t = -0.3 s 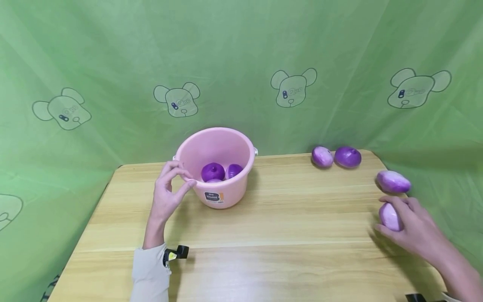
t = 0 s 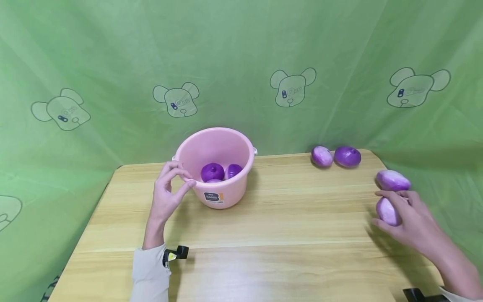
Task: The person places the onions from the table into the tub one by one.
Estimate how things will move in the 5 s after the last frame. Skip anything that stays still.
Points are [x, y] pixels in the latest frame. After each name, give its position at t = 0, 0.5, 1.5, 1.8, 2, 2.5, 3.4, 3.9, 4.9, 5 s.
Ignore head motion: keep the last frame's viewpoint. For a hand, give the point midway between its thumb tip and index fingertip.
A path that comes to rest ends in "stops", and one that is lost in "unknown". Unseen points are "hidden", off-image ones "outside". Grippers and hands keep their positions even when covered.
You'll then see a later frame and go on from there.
pale purple onion: [389, 211] [384, 205] [374, 197] [372, 195] [370, 192] [363, 189] [350, 183] [343, 176] [323, 160] [323, 158]
right hand: [385, 207] [380, 200] [373, 192] [371, 190] [368, 188] [362, 184] [349, 178] [340, 172] [321, 158] [321, 156]

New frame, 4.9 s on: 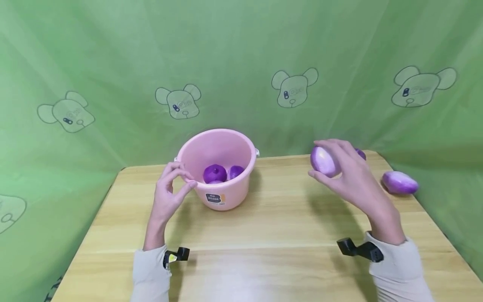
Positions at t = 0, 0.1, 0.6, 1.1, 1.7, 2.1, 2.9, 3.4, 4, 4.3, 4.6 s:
pale purple onion: [325, 160] [325, 158] [318, 155] [310, 150] [298, 150] [295, 154] [288, 155] [281, 154] [268, 157] [263, 158] [258, 157]
right hand: [323, 158] [323, 156] [316, 153] [309, 147] [298, 149] [297, 155] [293, 155] [287, 155] [273, 160] [270, 161] [265, 160]

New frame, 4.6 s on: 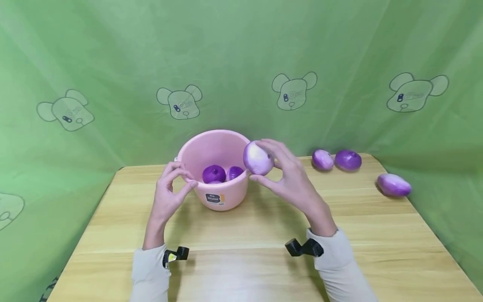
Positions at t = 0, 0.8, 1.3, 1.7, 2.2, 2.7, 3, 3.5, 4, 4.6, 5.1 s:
pale purple onion: [259, 158] [238, 157] [229, 158] [230, 162] [226, 162] stops
right hand: [266, 161] [244, 160] [240, 160] [242, 164] [252, 164] [275, 158] [283, 158] [297, 153] [313, 150] [334, 146] [349, 144]

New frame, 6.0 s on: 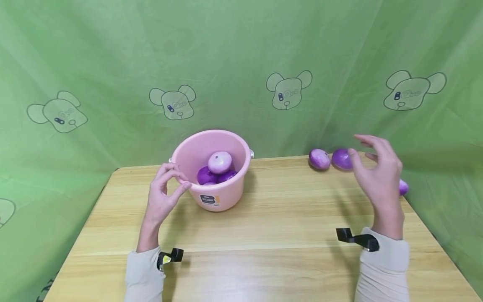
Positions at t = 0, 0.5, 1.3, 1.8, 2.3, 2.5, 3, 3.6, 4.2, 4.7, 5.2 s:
pale purple onion: [399, 186] [399, 186] [399, 186] [399, 186] [399, 186] [399, 186] [399, 186] [399, 186] [399, 186] [391, 183] [390, 183]
right hand: [363, 144] [373, 145] [385, 147] [390, 148] [399, 152] [402, 155] [404, 160] [400, 166] [399, 172] [396, 175] [393, 176]

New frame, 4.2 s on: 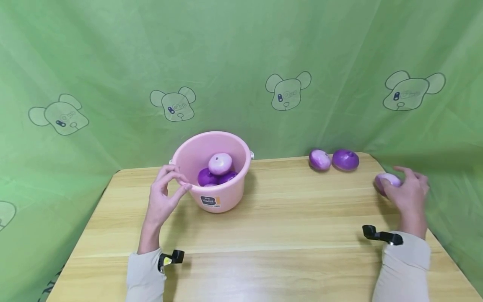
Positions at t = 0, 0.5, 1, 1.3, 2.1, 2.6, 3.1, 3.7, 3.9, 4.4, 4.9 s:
pale purple onion: [390, 185] [391, 183] [389, 183] [389, 184] [392, 182] [394, 180] [393, 177] [388, 176] [385, 176] [382, 175] [376, 171]
right hand: [399, 173] [397, 175] [394, 176] [394, 177] [398, 176] [400, 175] [399, 171] [394, 169] [392, 169] [388, 168] [383, 164]

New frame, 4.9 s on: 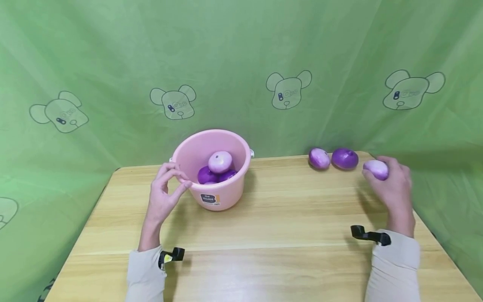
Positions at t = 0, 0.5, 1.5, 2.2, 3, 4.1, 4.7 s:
pale purple onion: [376, 170] [371, 168] [360, 167] [348, 165] [335, 164] [321, 163] [319, 161]
right hand: [383, 163] [379, 161] [366, 160] [353, 159] [340, 160] [326, 161] [322, 159]

